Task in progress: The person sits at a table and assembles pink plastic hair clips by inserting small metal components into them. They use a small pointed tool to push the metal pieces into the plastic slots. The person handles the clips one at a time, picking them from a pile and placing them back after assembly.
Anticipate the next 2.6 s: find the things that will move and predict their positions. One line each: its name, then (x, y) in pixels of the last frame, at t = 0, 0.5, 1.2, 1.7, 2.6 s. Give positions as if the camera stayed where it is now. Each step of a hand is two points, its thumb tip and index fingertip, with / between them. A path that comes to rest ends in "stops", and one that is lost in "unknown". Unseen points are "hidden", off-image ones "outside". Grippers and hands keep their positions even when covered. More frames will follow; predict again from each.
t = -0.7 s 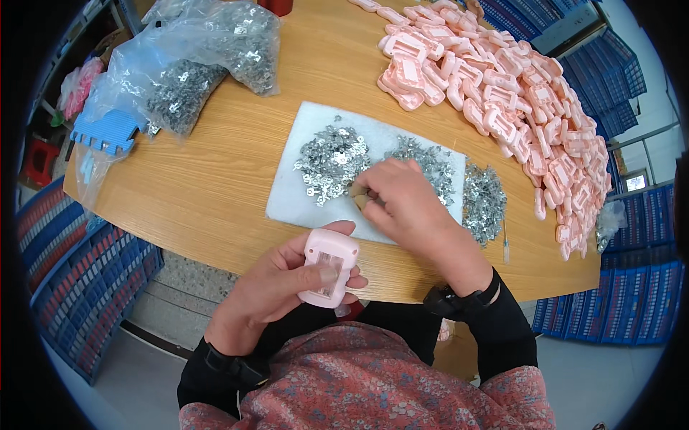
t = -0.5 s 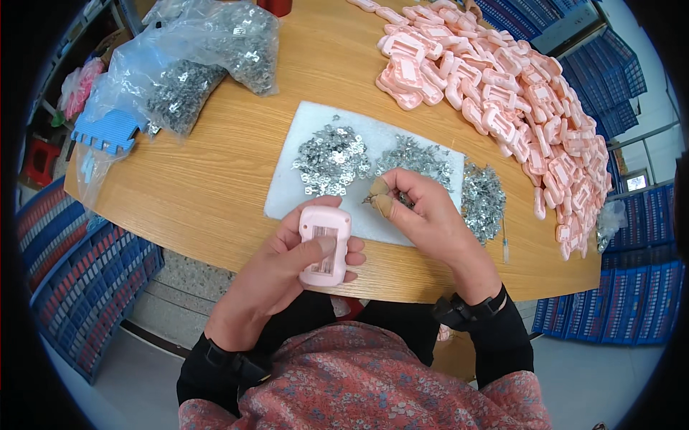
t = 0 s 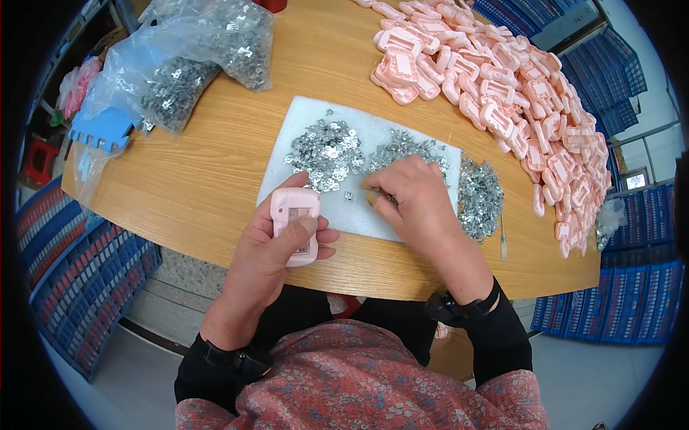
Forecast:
pink plastic casing: (295, 226) (294, 226) (287, 222) (292, 216) (323, 232)
small metal piece: (349, 196) (341, 196) (330, 197) (336, 203) (348, 215)
left hand: (310, 218)/(305, 180) (312, 218)/(312, 187) (303, 211)/(304, 183) (314, 213)/(310, 178) (312, 194)/(344, 194)
right hand: (377, 198)/(369, 187) (370, 191)/(363, 183) (349, 206)/(340, 197) (352, 201)/(349, 191) (367, 222)/(365, 210)

